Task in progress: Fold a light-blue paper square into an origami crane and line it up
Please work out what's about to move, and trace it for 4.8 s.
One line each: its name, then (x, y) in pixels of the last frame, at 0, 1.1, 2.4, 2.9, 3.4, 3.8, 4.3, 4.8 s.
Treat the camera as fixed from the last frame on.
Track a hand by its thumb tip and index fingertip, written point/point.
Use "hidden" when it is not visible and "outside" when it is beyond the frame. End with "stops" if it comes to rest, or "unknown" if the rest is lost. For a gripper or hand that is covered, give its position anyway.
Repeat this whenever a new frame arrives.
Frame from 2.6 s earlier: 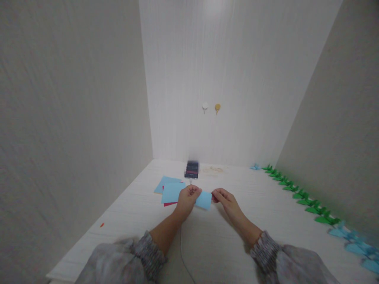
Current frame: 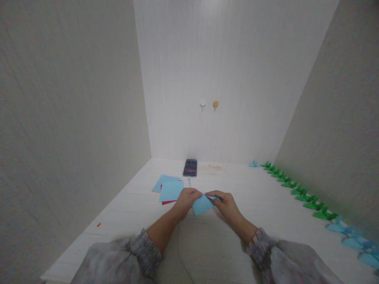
left hand: (202, 194)/(199, 200) (203, 192)/(202, 196) (207, 198)/(205, 199) (206, 198)/(205, 200) (202, 195)/(202, 197) (200, 192)/(199, 194) (202, 193)/(202, 196) (208, 198)/(208, 199)
right hand: (211, 199)/(205, 195) (211, 196)/(206, 193) (208, 199)/(208, 202) (208, 200)/(207, 203) (213, 195)/(214, 200) (216, 194)/(213, 195) (216, 193)/(214, 196) (210, 198)/(209, 202)

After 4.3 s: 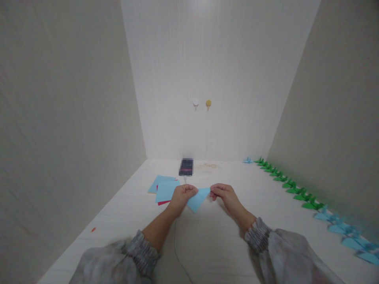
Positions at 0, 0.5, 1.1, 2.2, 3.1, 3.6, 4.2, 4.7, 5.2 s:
folded light-blue paper: (198, 199) (200, 205) (198, 200) (204, 190) (205, 200) (202, 201) (200, 203) (198, 199) (198, 196)
left hand: (198, 189)/(198, 192) (204, 194)/(203, 195) (197, 190)/(197, 192) (192, 182)/(193, 185) (202, 192)/(200, 199) (201, 193)/(195, 199) (200, 193)/(192, 199) (196, 190)/(191, 195) (197, 188)/(192, 194)
right hand: (212, 189)/(210, 192) (206, 194)/(205, 197) (213, 188)/(211, 192) (212, 187)/(210, 189) (208, 192)/(210, 192) (208, 197)/(202, 195) stops

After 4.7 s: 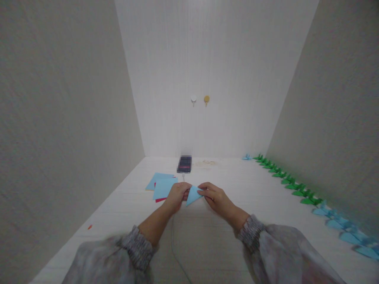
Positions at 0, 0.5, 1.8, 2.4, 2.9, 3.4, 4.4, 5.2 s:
left hand: (193, 186)/(187, 192) (193, 184)/(188, 190) (196, 184)/(196, 189) (197, 186)/(199, 191) (199, 188)/(200, 192) (199, 190)/(199, 195) (199, 190)/(197, 192) (196, 189)/(195, 191)
right hand: (205, 195)/(197, 193) (206, 193)/(197, 191) (206, 192)/(199, 190) (206, 188)/(200, 182) (202, 191)/(203, 195) (203, 192)/(202, 197) (203, 189)/(203, 198) (207, 190)/(206, 192)

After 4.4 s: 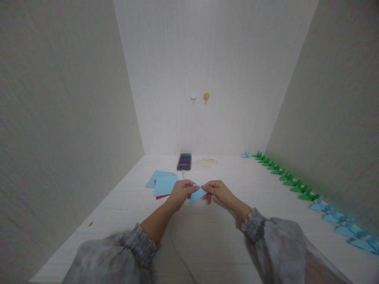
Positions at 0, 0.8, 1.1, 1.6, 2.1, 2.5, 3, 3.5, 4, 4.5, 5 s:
folded light-blue paper: (197, 194) (196, 192) (196, 192) (197, 192) (201, 199) (201, 200) (198, 192) (201, 187) (200, 196) stops
left hand: (199, 187)/(197, 188) (197, 185)/(195, 188) (197, 184)/(195, 188) (196, 184)/(196, 189) (201, 186)/(198, 194) (202, 193)/(201, 195) (196, 186)/(193, 188) (198, 182)/(197, 184) (201, 186)/(200, 183) stops
right hand: (204, 186)/(203, 194) (207, 186)/(206, 189) (208, 186)/(207, 193) (208, 182)/(206, 187) (201, 189)/(204, 193) (202, 191)/(204, 194) (208, 181)/(212, 188) (200, 186)/(201, 190) (200, 196)/(201, 198) stops

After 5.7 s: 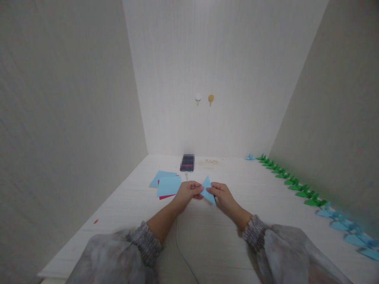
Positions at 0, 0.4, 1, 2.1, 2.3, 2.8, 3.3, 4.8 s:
folded light-blue paper: (208, 191) (206, 186) (203, 188) (208, 190) (207, 190) (202, 190) (203, 194) (197, 189)
left hand: (204, 188)/(202, 188) (205, 185)/(202, 185) (203, 184)/(201, 185) (206, 190)/(207, 184) (204, 187)/(206, 184) (202, 187)/(195, 177) (203, 189)/(201, 183) (198, 182)/(198, 184)
right hand: (207, 189)/(210, 194) (207, 188)/(210, 193) (203, 191)/(205, 192) (207, 188)/(205, 184) (207, 188)/(204, 184) (207, 186)/(203, 178) (205, 186)/(203, 187) (211, 180)/(208, 184)

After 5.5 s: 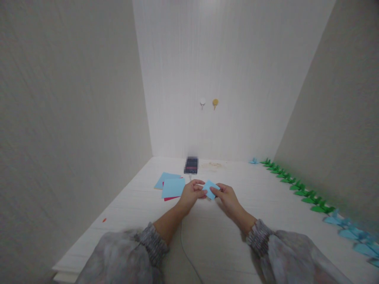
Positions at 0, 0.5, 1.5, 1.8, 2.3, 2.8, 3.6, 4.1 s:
folded light-blue paper: (210, 190) (206, 201) (210, 191) (209, 190) stops
left hand: (208, 192)/(204, 185) (207, 191)/(206, 192) (206, 190)/(202, 191) (206, 190)/(202, 191) (205, 190)/(200, 190) (204, 188)/(204, 181) stops
right hand: (212, 188)/(210, 192) (207, 194)/(209, 200) (212, 188)/(212, 193) (214, 187)/(213, 192) (217, 184)/(215, 184) (212, 188)/(211, 185) (214, 187)/(210, 182) (215, 186)/(211, 181)

